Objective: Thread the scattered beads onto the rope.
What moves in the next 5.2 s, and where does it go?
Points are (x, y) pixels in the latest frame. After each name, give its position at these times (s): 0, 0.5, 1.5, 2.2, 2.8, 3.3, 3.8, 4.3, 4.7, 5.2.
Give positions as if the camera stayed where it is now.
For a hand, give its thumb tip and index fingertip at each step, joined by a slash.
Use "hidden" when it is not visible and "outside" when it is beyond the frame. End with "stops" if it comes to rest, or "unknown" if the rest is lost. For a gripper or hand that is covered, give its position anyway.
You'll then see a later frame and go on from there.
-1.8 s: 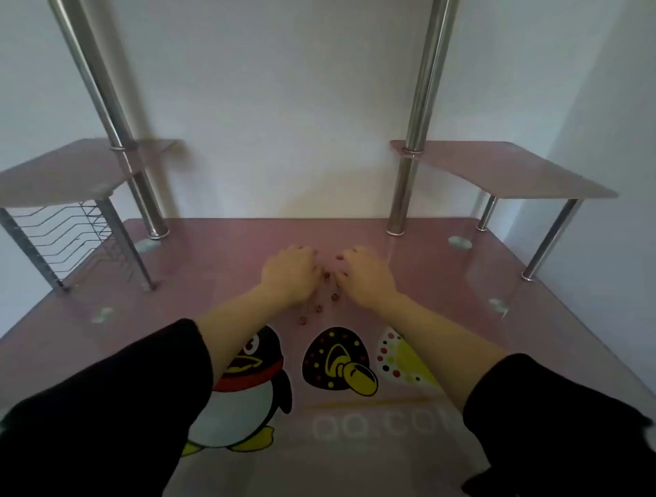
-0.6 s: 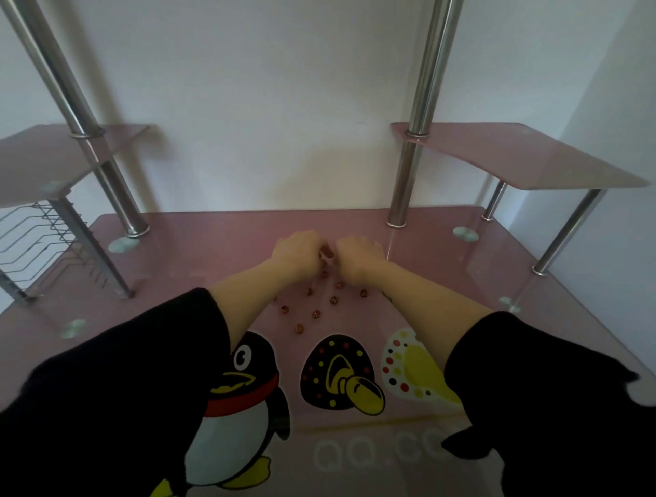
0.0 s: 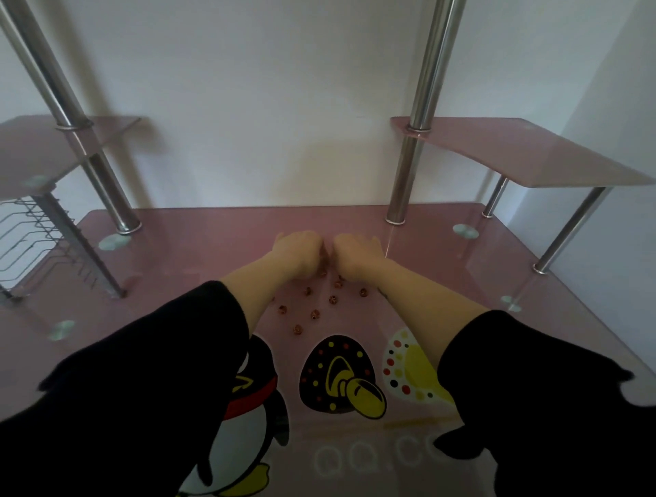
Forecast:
thin clear string: hidden (329, 243) (315, 268) (309, 269) (319, 277) (323, 275) (321, 266) (322, 267) (319, 270) (315, 271)
small red bead: (309, 291) (309, 291) (309, 291) (309, 291) (309, 291) (310, 286) (304, 265) (308, 267) stops
left hand: (320, 256)/(317, 266) (323, 244)/(313, 258) (317, 265)/(312, 282) (312, 270)/(301, 285) (306, 279)/(310, 277) (310, 286)/(314, 285) (303, 262)/(306, 265) (306, 263)/(312, 269) stops
right hand: (345, 256)/(340, 260) (335, 241)/(337, 243) (322, 275)/(318, 269) (311, 268)/(313, 272) (322, 276)/(323, 278) (325, 276)/(327, 279) (323, 268)/(323, 277) (326, 273)/(332, 282) (325, 274)/(331, 284) (321, 273)/(330, 285)

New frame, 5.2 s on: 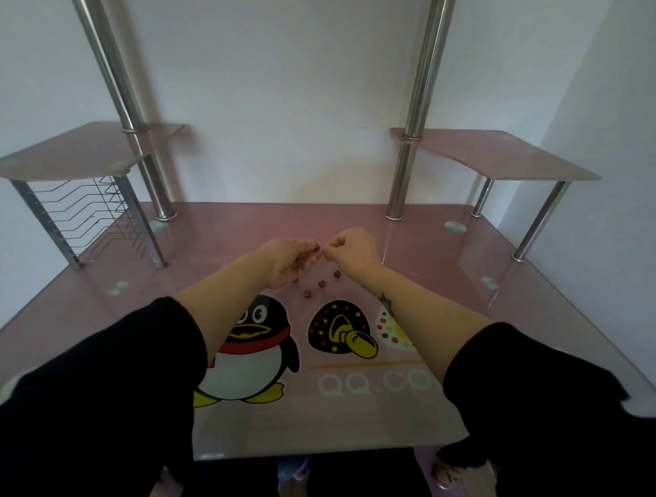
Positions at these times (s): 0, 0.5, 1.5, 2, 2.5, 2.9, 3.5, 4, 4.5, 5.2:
thin clear string: (323, 248) (322, 248) (318, 248) (319, 254) (319, 243) (330, 251) (332, 258) (328, 251) stops
small red bead: (317, 248) (317, 249) (316, 248) (324, 262) (328, 279) stops
small red bead: (322, 284) (322, 284) (322, 284) (322, 284) (322, 284) (322, 284) (320, 280) (316, 248) stops
left hand: (315, 245)/(319, 249) (315, 247)/(319, 250) (316, 247)/(318, 251) (308, 237)/(309, 240) (315, 240)/(316, 244) (320, 265)/(314, 265) (321, 272)/(320, 272) (314, 247)/(320, 249) stops
right hand: (328, 250)/(335, 260) (321, 245)/(322, 255) (320, 251)/(319, 245) (325, 264)/(324, 257) (323, 253)/(315, 247) (330, 241)/(329, 245) (334, 252)/(335, 257) (331, 248)/(331, 251) stops

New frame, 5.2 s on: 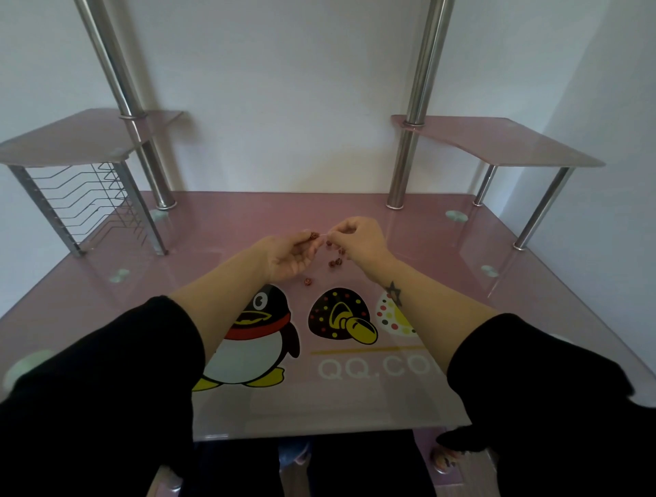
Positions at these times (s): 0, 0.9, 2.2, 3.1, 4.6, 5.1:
thin clear string: (327, 238) (325, 237) (323, 239) (322, 240) (337, 244) (342, 251)
small red bead: (314, 236) (314, 235) (318, 237) (321, 239) (330, 265) (333, 265)
left hand: (314, 235)/(321, 239) (317, 235)/(318, 236) (320, 235)/(322, 235) (320, 236)/(324, 239) (334, 239)/(330, 249) (339, 252)/(338, 260)
right hand: (329, 236)/(329, 238) (328, 234)/(328, 237) (325, 235)/(323, 239) (323, 242)/(322, 239) (339, 242)/(342, 247) (347, 248)/(349, 255)

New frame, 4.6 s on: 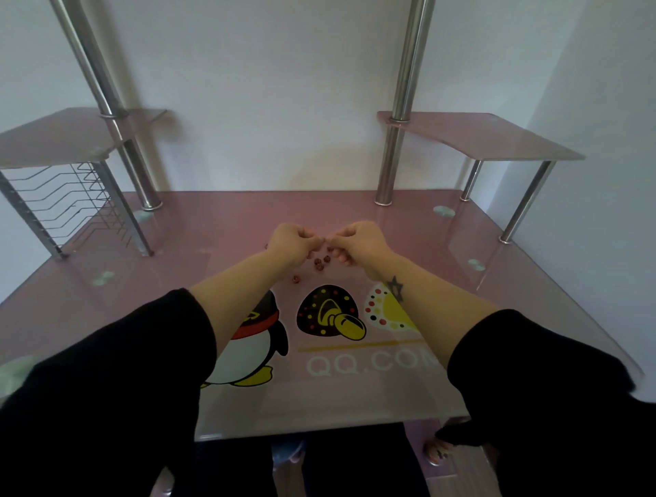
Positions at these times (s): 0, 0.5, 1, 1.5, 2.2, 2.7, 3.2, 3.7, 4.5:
thin clear string: (325, 241) (330, 248) (333, 249) (321, 245) (312, 238) (311, 239) (310, 239) (306, 239) (303, 234)
small red bead: (319, 267) (322, 266) (321, 267) (320, 267) (320, 267) (320, 267) (321, 267) (320, 267) (302, 271)
small red bead: (327, 259) (327, 259) (326, 257) (308, 241) (303, 235) (304, 236) (307, 238) (305, 240) hidden
left hand: (322, 236)/(318, 246) (327, 249)/(326, 257) (326, 255)/(327, 261) (307, 237)/(309, 241) (301, 234)/(308, 237) (302, 236)/(308, 238) (306, 238)/(308, 240) (306, 235)/(307, 238) (298, 225)/(302, 229)
right hand: (326, 239)/(329, 244) (335, 245)/(337, 252) (335, 246)/(338, 254) (320, 241)/(324, 246) (314, 235)/(314, 237) (314, 236)/(313, 240) (311, 239)/(310, 240) (310, 241)/(308, 234) (306, 243)/(297, 234)

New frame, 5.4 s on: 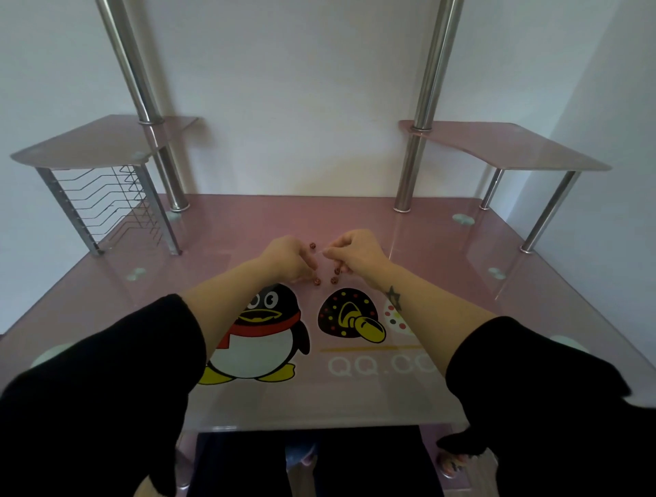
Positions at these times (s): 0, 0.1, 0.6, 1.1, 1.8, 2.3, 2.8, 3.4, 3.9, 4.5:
thin clear string: (326, 254) (326, 254) (330, 246) (330, 247) (329, 245) (328, 246) (324, 246) (321, 244) (320, 239) (324, 245)
small red bead: (337, 272) (338, 271) (337, 271) (338, 271) (337, 271) (338, 271) (330, 270) (322, 269) (317, 275) (328, 274)
small red bead: (311, 275) (311, 274) (318, 244) (318, 238) (321, 239) (321, 241) (322, 244) hidden hidden hidden
left hand: (314, 272)/(315, 269) (314, 273)/(315, 270) (318, 244)/(321, 243) (319, 234)/(323, 239) (322, 237)/(325, 241) (322, 239)/(324, 242) (321, 242)/(323, 244) (315, 230)/(317, 233) (318, 236)/(319, 237) (317, 241)/(316, 244)
right hand: (323, 251)/(327, 254) (323, 252)/(327, 255) (330, 245)/(332, 247) (330, 243)/(333, 246) (328, 240)/(331, 247) (326, 243)/(327, 247) (323, 247)/(322, 246) (330, 253)/(324, 243) (321, 249)/(318, 241) (325, 246)/(328, 250)

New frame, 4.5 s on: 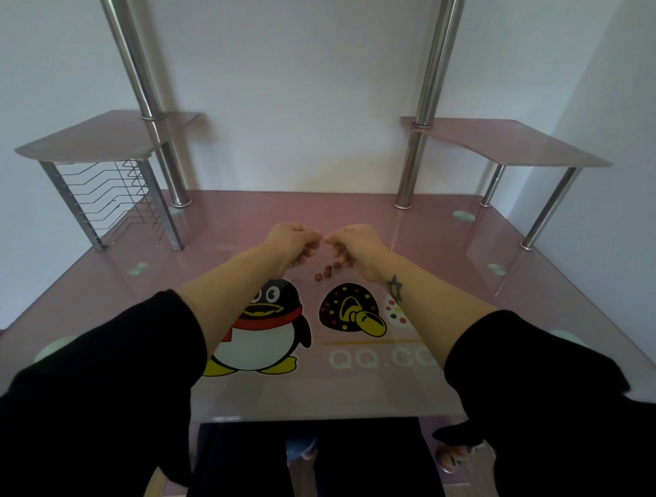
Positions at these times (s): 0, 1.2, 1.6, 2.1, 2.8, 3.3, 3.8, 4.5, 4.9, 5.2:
small red bead: (318, 277) (320, 245) (320, 241) (319, 243) (323, 245) (324, 245) (323, 243) (315, 237) hidden hidden

